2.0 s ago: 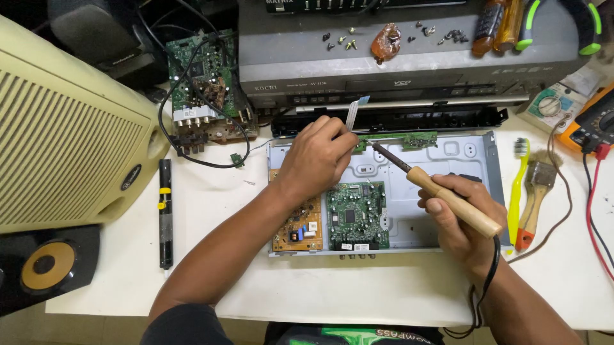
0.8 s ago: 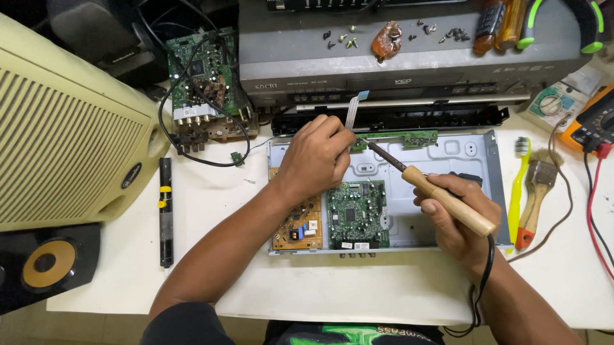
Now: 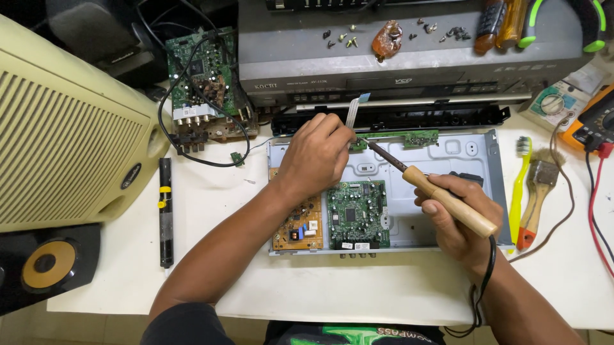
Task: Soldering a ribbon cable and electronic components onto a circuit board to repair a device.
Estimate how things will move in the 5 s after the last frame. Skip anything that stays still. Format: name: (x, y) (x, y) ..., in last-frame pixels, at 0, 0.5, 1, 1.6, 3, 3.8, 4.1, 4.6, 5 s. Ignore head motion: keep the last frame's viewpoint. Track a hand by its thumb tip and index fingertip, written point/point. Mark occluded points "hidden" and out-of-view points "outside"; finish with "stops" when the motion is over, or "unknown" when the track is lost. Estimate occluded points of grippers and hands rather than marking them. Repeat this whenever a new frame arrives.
wooden-handled soldering iron: (428, 187) (430, 188) (445, 195) (442, 205) (434, 194) (429, 191) (425, 190) stops
solder wire on a small blue spool: hidden (352, 138) (364, 173) (380, 224) (342, 146) hidden hidden hidden hidden
left hand: (340, 143)/(348, 140) (357, 137)/(352, 137) (362, 142)/(360, 142) (411, 221)/(407, 220) (349, 141)/(346, 143) stops
right hand: (427, 204)/(433, 178) (431, 201)/(438, 179) (451, 223)/(458, 198) (420, 237)/(432, 242) (437, 210)/(446, 188) (431, 206)/(440, 184) (424, 207)/(433, 184) stops

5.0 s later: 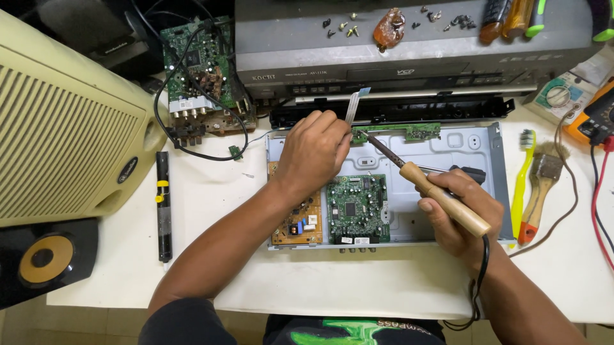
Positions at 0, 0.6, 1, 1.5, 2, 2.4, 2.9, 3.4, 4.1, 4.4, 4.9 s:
wooden-handled soldering iron: (425, 184) (487, 177) (506, 176) (503, 177) (503, 176) (504, 177) (504, 176) (500, 175) stops
solder wire on a small blue spool: hidden (339, 135) (336, 140) (346, 151) hidden hidden hidden hidden hidden hidden hidden
left hand: (348, 133)/(345, 134) (349, 131)/(342, 134) (349, 130)/(342, 134) (365, 145)/(361, 146) (413, 138)/(408, 136) (398, 132)/(398, 133) (395, 131)/(395, 135) (393, 129)/(397, 131) (395, 129)/(396, 134) stops
right hand: (424, 202)/(433, 178) (499, 189)/(504, 175) (518, 177)/(519, 170) (516, 183)/(515, 169) (516, 182)/(516, 169) (520, 178)/(517, 168) (520, 175)/(515, 167) (512, 174)/(508, 167) stops

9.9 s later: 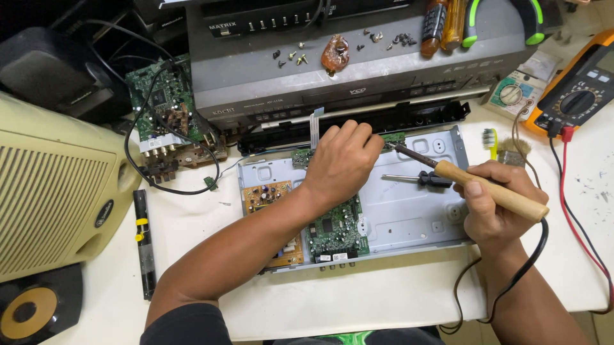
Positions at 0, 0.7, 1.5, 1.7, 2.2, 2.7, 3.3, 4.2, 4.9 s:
wooden-handled soldering iron: (464, 178) (472, 177) (470, 177) (476, 179) (468, 182) (467, 182) (465, 181) (485, 177) (489, 176)
right hand: (475, 177)/(475, 171) (482, 176)/(482, 168) (479, 176)/(479, 169) (487, 178)/(486, 171) (474, 181)/(474, 172) (475, 180)/(474, 172) (474, 180)/(473, 173) (493, 173)/(493, 167) (497, 172)/(496, 167)

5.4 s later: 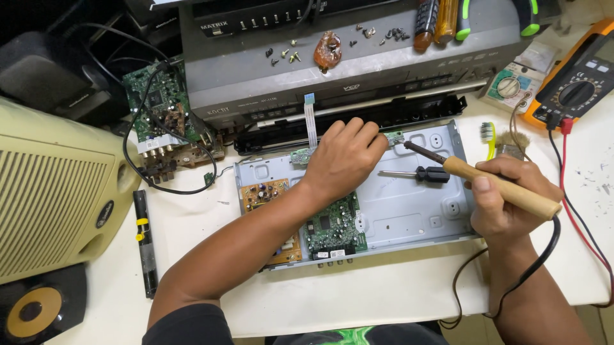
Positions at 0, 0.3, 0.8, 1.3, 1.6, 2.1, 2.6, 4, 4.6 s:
wooden-handled soldering iron: (475, 175) (468, 176) (466, 176) (488, 171) (480, 173) (466, 176) (459, 177) (385, 190) (375, 194)
solder wire on a small blue spool: hidden hidden hidden (357, 101) (345, 103) (345, 109) (336, 109) hidden hidden
left hand: (373, 137)/(371, 149) (373, 137)/(370, 149) (374, 139)/(372, 151) (347, 114)/(351, 101) (334, 121)/(345, 119) (332, 129)/(338, 120) (332, 115)/(327, 108) (287, 152)/(303, 140) (287, 149)/(295, 152)
right hand: (483, 174)/(483, 165) (476, 176)/(477, 167) (473, 175)/(474, 167) (500, 170)/(498, 161) (490, 174)/(489, 163) (473, 178)/(474, 165) (468, 182)/(471, 167) (395, 215)/(391, 183) (385, 223)/(382, 191)

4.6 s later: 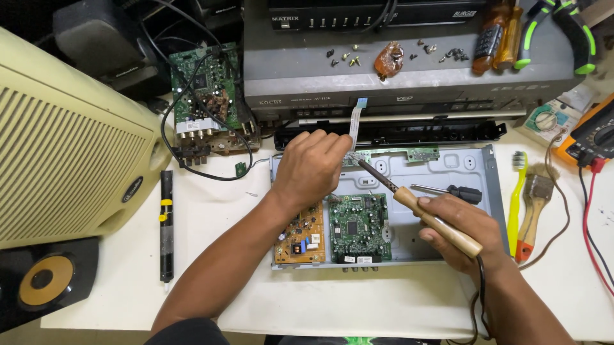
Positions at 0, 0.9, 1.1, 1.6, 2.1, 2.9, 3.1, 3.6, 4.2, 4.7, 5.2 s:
wooden-handled soldering iron: (415, 205) (412, 204) (425, 204) (417, 203) (411, 206) (410, 205) (410, 205) (442, 200) stops
left hand: (329, 149)/(339, 153) (330, 151)/(341, 154) (325, 152)/(339, 145) (331, 147)/(344, 144) (331, 160)/(342, 146) (332, 161)/(341, 148) (333, 161)/(341, 148) (352, 167)/(338, 156) stops
right hand: (423, 235)/(422, 203) (420, 235)/(420, 203) (432, 229)/(431, 202) (426, 230)/(425, 200) (420, 230)/(416, 205) (417, 230)/(414, 204) (418, 230)/(415, 204) (453, 231)/(455, 197) (456, 228)/(461, 197) stops

